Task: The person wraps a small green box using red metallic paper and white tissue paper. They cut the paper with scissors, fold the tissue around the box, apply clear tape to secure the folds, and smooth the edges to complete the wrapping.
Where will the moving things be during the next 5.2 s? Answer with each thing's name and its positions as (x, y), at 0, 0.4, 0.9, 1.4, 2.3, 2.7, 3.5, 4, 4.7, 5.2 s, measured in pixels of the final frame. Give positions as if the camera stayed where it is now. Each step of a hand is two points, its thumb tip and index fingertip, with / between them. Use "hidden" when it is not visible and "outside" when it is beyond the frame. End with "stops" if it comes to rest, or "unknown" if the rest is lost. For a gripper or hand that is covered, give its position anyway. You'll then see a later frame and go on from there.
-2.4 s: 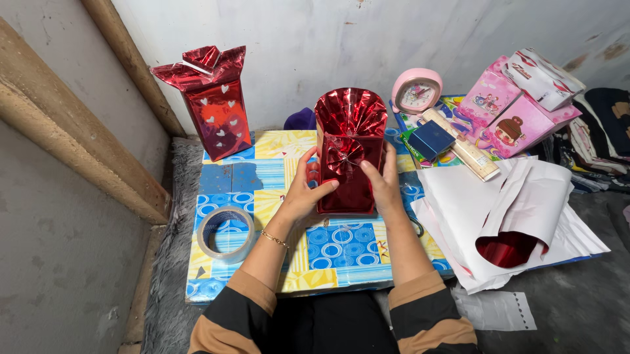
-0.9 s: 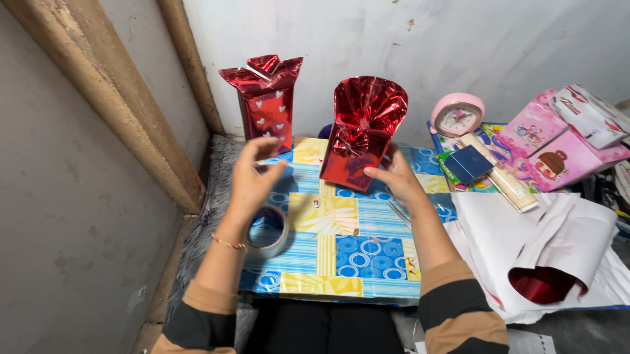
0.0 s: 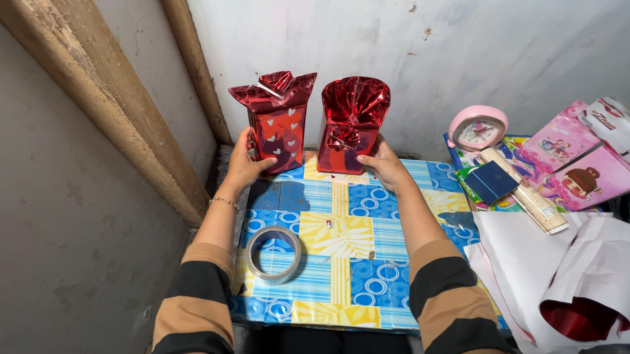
red foil gift with fan top and bow: (351, 126) (350, 127) (351, 124) (362, 138) stops
red foil gift with white hearts: (278, 123) (287, 126) (285, 125) (302, 143) stops
left hand: (276, 162)/(259, 127) (282, 165)/(266, 130) (279, 171)/(257, 129) (302, 195)/(296, 170) (412, 300)/(415, 272) (398, 284)/(411, 275) (470, 280)/(474, 271) (477, 283)/(485, 269) (472, 275)/(480, 265) (524, 291)/(534, 279)
right hand: (357, 158)/(363, 126) (354, 159)/(359, 129) (357, 165)/(364, 126) (341, 225)/(334, 211) (442, 281)/(435, 275) (469, 285)/(465, 277) (482, 291)/(491, 278) (484, 287)/(491, 282) (490, 290)/(498, 292) (497, 313)/(498, 296)

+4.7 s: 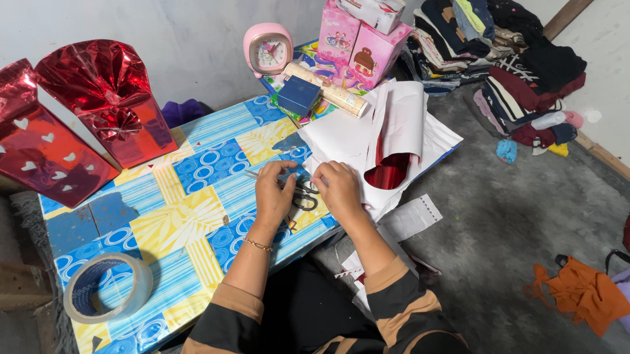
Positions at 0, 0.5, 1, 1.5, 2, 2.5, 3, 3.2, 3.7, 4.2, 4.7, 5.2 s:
red foil sheet with white back: (394, 146) (394, 146) (392, 157) (362, 148) (286, 172) (264, 176) (248, 182) (239, 183) (241, 188) (234, 191) (123, 216) (140, 220)
crinkled red foil strip with white back: (406, 118) (406, 118) (409, 124) (420, 123) (408, 122) (394, 129) stops
left hand: (295, 176)/(295, 165) (321, 168)/(322, 155) (381, 179)/(362, 153) (334, 150)/(329, 145) (243, 161)/(241, 167) (210, 177)/(209, 179) (188, 188)/(187, 184) (178, 194)/(178, 189) (177, 201)/(179, 199) (169, 204)/(169, 203) (23, 273)/(19, 269) (49, 270)/(42, 269)
right hand: (312, 180)/(317, 178) (323, 195)/(317, 181) (417, 164)/(425, 152) (452, 143)/(455, 145) (454, 147)/(449, 153) (461, 159)/(466, 154) (366, 179)/(369, 177) (339, 190)/(339, 188) (320, 204)/(320, 202) (310, 208)/(309, 193) (270, 245)/(258, 223) (318, 199)/(313, 200)

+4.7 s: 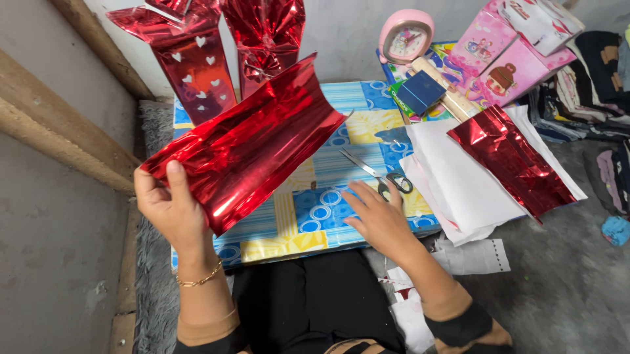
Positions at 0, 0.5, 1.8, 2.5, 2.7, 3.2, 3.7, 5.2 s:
red foil sheet with white back: (246, 146) (256, 155) (325, 165) (325, 165) (325, 165) (325, 165) (332, 183) (308, 187)
left hand: (176, 161)/(172, 157) (191, 166)/(185, 164) (373, 202)/(370, 200) (403, 218)/(408, 195) (397, 215)/(402, 197) (307, 197)/(300, 177) (285, 171)/(257, 150) (332, 215)/(310, 169)
right hand: (348, 222)/(346, 198) (410, 197)/(404, 196) (396, 187)/(408, 175) (427, 210)/(428, 207) (425, 212)/(429, 210) (385, 223)/(392, 195) (381, 189)/(384, 185) (320, 183)/(331, 152)

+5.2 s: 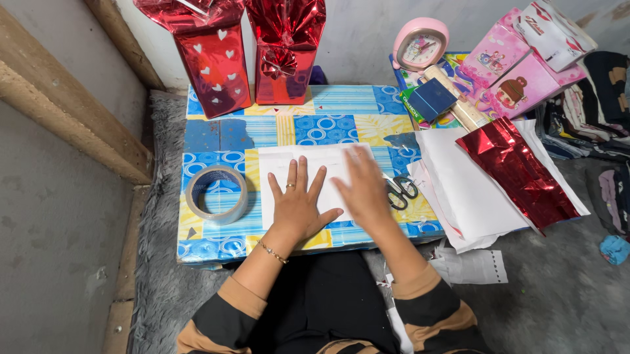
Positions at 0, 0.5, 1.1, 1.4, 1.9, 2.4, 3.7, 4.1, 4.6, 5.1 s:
roll of clear tape: (217, 194) (217, 194) (217, 194) (217, 194) (217, 194) (217, 194) (235, 195) (267, 203) (286, 213) (299, 214)
left hand: (341, 215)/(322, 168) (341, 210)/(309, 160) (346, 198)/(327, 155) (346, 198)/(327, 156) (338, 198)/(322, 160) (321, 204)/(305, 170) (252, 209)/(236, 212) (284, 214)/(270, 218) (292, 206)/(268, 197) (302, 201)/(297, 199)
right hand: (332, 182)/(345, 152) (332, 181)/(350, 146) (386, 173)/(385, 165) (424, 190)/(421, 173) (428, 171)/(428, 167) (343, 164)/(347, 150) (251, 179)/(249, 168) (285, 182)/(285, 181) (299, 199)/(293, 196) (321, 196)/(322, 171)

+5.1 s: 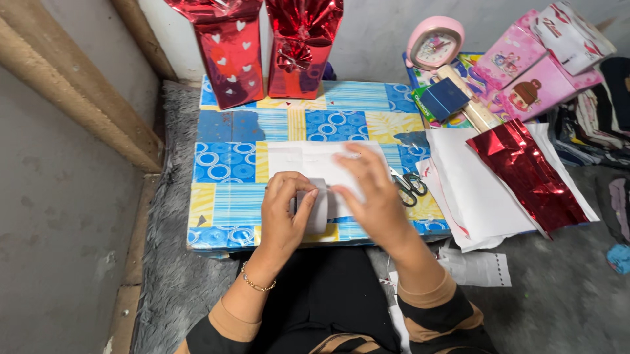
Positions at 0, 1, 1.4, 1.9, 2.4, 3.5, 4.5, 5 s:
roll of clear tape: (311, 206) (314, 208) (315, 205) (312, 209) (313, 209) (312, 210) (294, 202) (294, 201)
black-handled scissors: (405, 183) (428, 165) (383, 192) (353, 187) (356, 187) (390, 184) (341, 189) (339, 189)
left hand: (315, 192)/(311, 190) (314, 188)/(320, 182) (310, 179)/(319, 176) (309, 180)/(317, 178) (313, 184)/(316, 177) (320, 193)/(305, 138) (300, 182)/(294, 142) (296, 178)/(294, 142)
right hand: (336, 187)/(339, 162) (437, 180)/(430, 180) (388, 226)/(396, 192) (356, 224)/(379, 183) (363, 212)/(386, 183) (374, 219)/(389, 171) (345, 224)/(361, 182) (342, 223)/(362, 186)

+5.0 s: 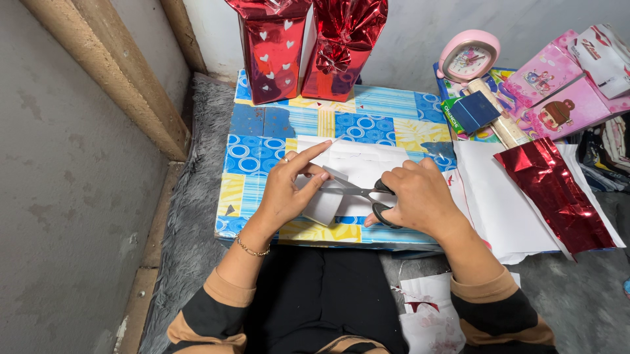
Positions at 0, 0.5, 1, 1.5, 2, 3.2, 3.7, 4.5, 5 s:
roll of clear tape: (323, 199) (322, 197) (329, 185) (242, 147) (256, 156) stops
black-handled scissors: (365, 192) (367, 192) (381, 185) (435, 157) (432, 151) (443, 159) stops
small strip of clear tape: (338, 139) (327, 140) (305, 126) (284, 113) hidden (387, 148) (379, 145) stops
small strip of clear tape: hidden hidden hidden (294, 126) (334, 143) (397, 171) (389, 167) (385, 169) (384, 170)
left hand: (327, 177)/(329, 141) (324, 180)/(318, 143) (332, 196)/(307, 139) (269, 170)/(286, 127) (321, 178)/(307, 122) (375, 204)/(379, 148) (372, 202)/(372, 144) stops
right hand: (366, 226)/(389, 191) (368, 220)/(391, 193) (372, 216)/(396, 180) (429, 182)/(461, 179) (421, 164)/(427, 153) (409, 171)/(408, 172) (399, 167)/(399, 174) (392, 170)/(397, 174) (389, 169)/(408, 162)

